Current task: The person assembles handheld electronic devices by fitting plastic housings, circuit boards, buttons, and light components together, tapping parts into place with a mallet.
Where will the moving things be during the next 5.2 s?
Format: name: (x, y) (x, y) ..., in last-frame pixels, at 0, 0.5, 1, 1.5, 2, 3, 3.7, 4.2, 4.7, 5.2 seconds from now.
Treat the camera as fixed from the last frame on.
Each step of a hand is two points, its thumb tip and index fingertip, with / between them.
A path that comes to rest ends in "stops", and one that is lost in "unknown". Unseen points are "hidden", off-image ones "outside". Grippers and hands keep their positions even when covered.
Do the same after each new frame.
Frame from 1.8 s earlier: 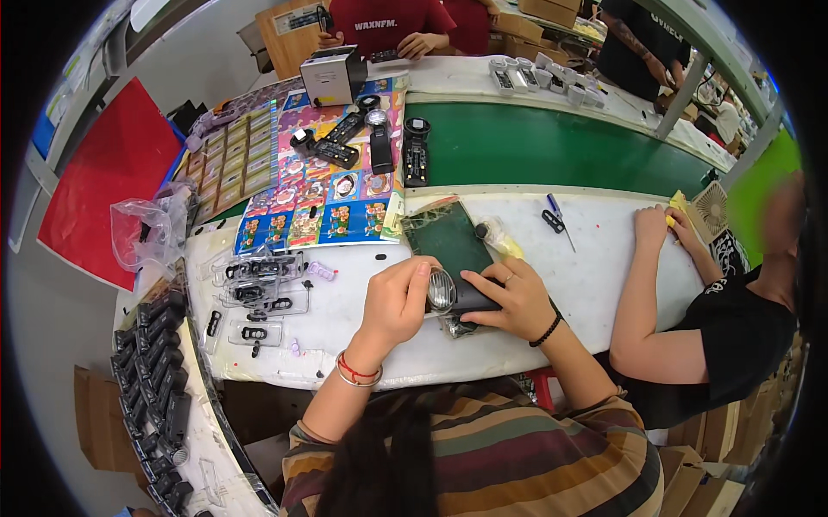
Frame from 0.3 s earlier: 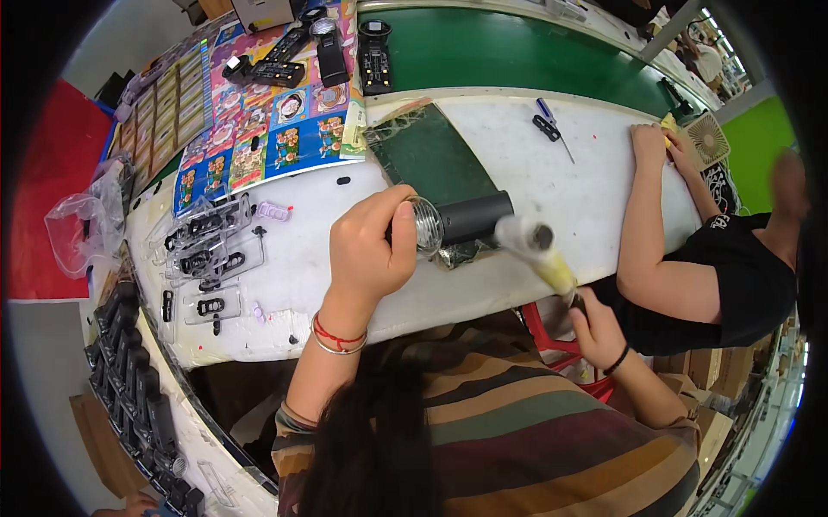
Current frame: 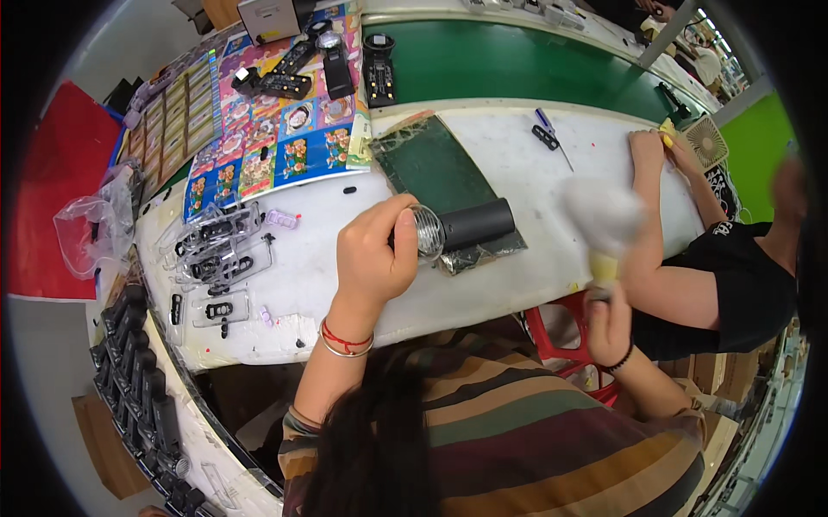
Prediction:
mallet with wrapped head and black handle: (603, 252) (511, 239) (548, 239) (552, 253) (520, 162) (520, 162) (520, 201) (507, 230) (503, 152) (512, 167)
black handheld device with round head: (459, 227) (448, 234) (465, 240) (486, 231) (461, 238) (431, 165) (391, 178) (398, 181) (383, 186) (429, 203)
left hand: (409, 211)/(414, 204) (407, 211)/(411, 202) (404, 216)/(408, 206) (396, 212)/(406, 202) (384, 218)/(388, 198) (418, 216)/(404, 181) (424, 235)/(388, 181) (435, 239)/(406, 178) (379, 199)/(396, 188) (445, 239)/(443, 205)
right hand: (589, 302)/(588, 283) (548, 287)/(556, 285) (566, 291)/(565, 286) (566, 296)/(571, 292) (442, 267)/(428, 209) (428, 187)/(418, 159) (512, 222)/(505, 172) (492, 244)/(499, 194) (500, 165)/(503, 133) (443, 168)/(423, 130)

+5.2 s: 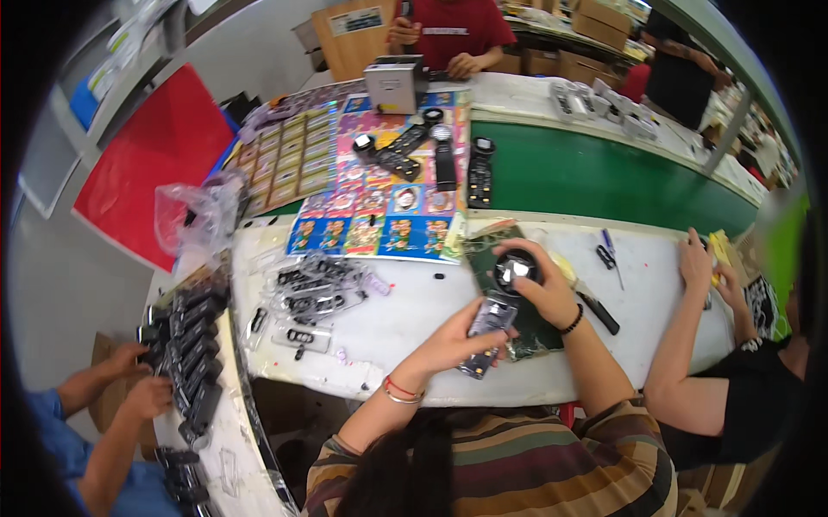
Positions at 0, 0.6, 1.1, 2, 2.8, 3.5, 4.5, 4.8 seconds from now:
black handheld device with round head: (498, 310) (387, 295) (302, 277) (205, 439) stops
clear plastic cover with black insert: (300, 336) (300, 336) (300, 336) (300, 336) (424, 339) (510, 322) (510, 327) (511, 330)
left hand: (503, 336)/(508, 306) (409, 316)/(396, 282) (303, 284)/(309, 265) (221, 417)/(197, 434) (416, 358)/(417, 345) (298, 364)/(291, 359) (496, 341)/(507, 331) (498, 343)/(508, 331)
right hand: (514, 279)/(504, 241) (541, 262)/(516, 257) (531, 267)/(513, 265) (515, 284)/(506, 279) (509, 333)/(517, 294) (529, 338)/(514, 310) (519, 348)/(519, 312) (522, 298)/(524, 269)

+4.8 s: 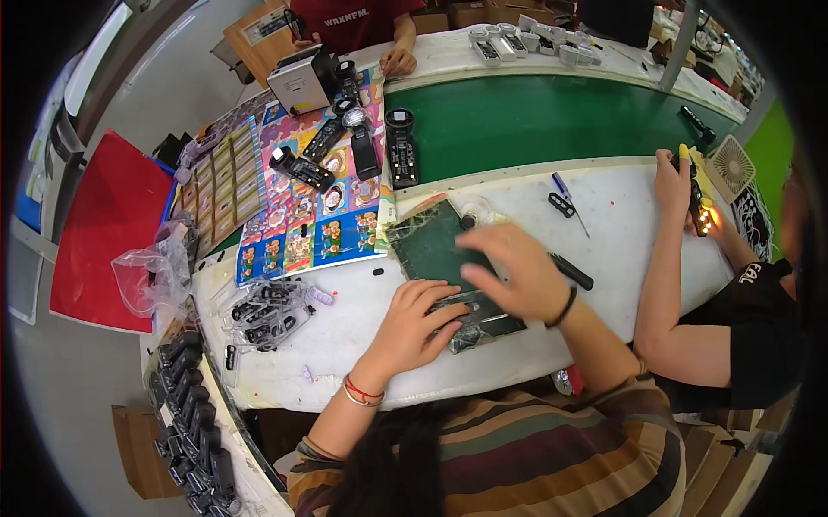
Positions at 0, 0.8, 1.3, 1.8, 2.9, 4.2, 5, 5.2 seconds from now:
mallet with wrapped head and black handle: (550, 256) (550, 256) (550, 256) (550, 256) (550, 256) (587, 269) (548, 306) (512, 310)
black handheld device with round head: (362, 145) (362, 145) (362, 145) (360, 150) (446, 310) (452, 313) (449, 316) (436, 317)
black handheld device with round head: (402, 149) (408, 148) (429, 127) (392, 126) stops
left hand: (456, 324)/(465, 310) (465, 329)/(476, 310) (467, 323)/(478, 303) (461, 328)/(469, 295) (424, 290)/(431, 276) (419, 295)/(423, 282) stops
right hand: (467, 275)/(463, 242) (397, 167)/(417, 163) (417, 134)/(449, 122) (347, 170)/(376, 151) (461, 327)/(451, 284) (593, 318)/(588, 311) (559, 350)/(565, 343) (554, 345)/(561, 346)

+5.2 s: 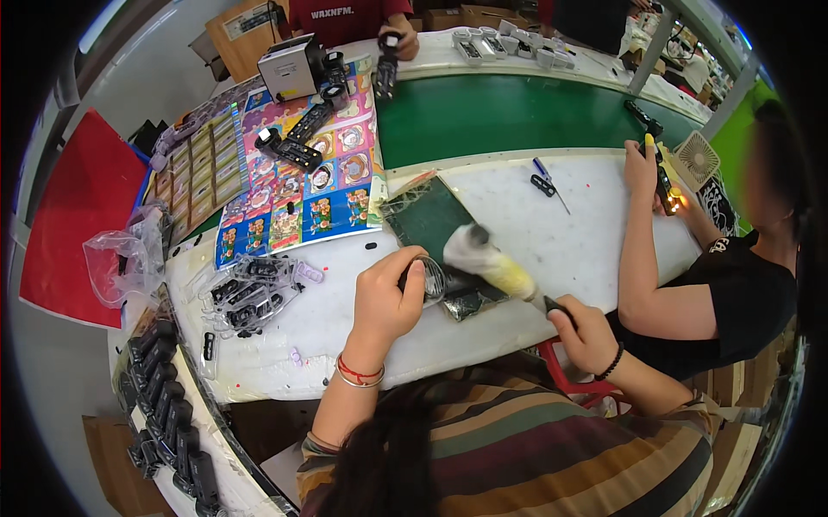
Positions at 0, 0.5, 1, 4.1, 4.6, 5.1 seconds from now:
mallet with wrapped head and black handle: (511, 278) (497, 297) (539, 273) (515, 231) stops
black handheld device with round head: (446, 279) (434, 279) (443, 273) hidden outside outside
left hand: (415, 262)/(423, 253) (396, 260)/(406, 253) (396, 260)/(407, 252) (200, 421)/(171, 421) (254, 336)/(238, 285) (138, 269)/(133, 261)
right hand: (551, 313)/(557, 314) (530, 329)/(540, 327) (564, 308)/(570, 309) (636, 168)/(646, 147) (432, 338)/(390, 303) (464, 301)/(451, 290)

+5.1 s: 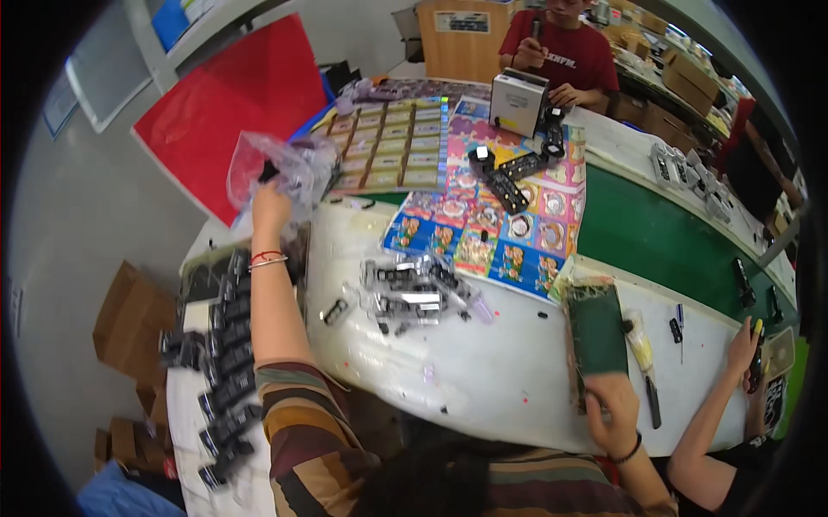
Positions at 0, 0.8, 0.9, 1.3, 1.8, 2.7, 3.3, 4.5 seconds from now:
handful of small black buttons: hidden hidden hidden hidden (259, 179) (528, 317) stops
left hand: (285, 193)/(281, 182) (287, 155)/(285, 152) (282, 152)/(281, 150) (270, 155)/(270, 154) (253, 163)/(256, 170) (534, 324)/(529, 303) (423, 354)/(424, 337) (560, 399)/(576, 382)
right hand: (588, 399)/(587, 387) (578, 448)/(581, 439) (577, 449)/(580, 439) (576, 448)/(578, 434) (575, 441)/(576, 427) (597, 403)/(604, 393) (548, 338)/(550, 329) (614, 403)/(621, 397)

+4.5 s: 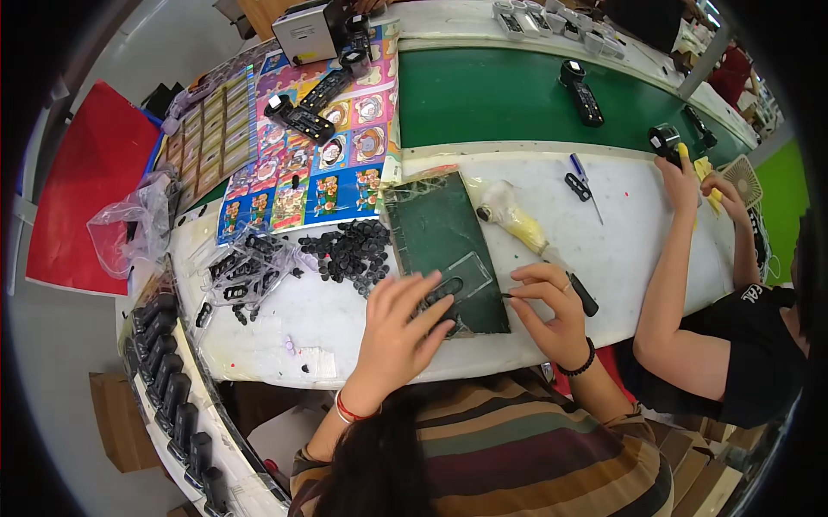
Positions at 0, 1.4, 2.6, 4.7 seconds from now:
black handheld device with round head: (301, 120) (301, 120) (500, 291) (447, 274)
clear plastic cover with black insert: (452, 283) (454, 290) (453, 233) hidden
left hand: (438, 319)/(445, 295) (446, 324)/(447, 301) (463, 337)/(476, 289) (398, 283)/(403, 270)
right hand: (512, 302)/(515, 294) (477, 306)/(469, 296) (489, 303)/(469, 257) (562, 294)/(561, 285)

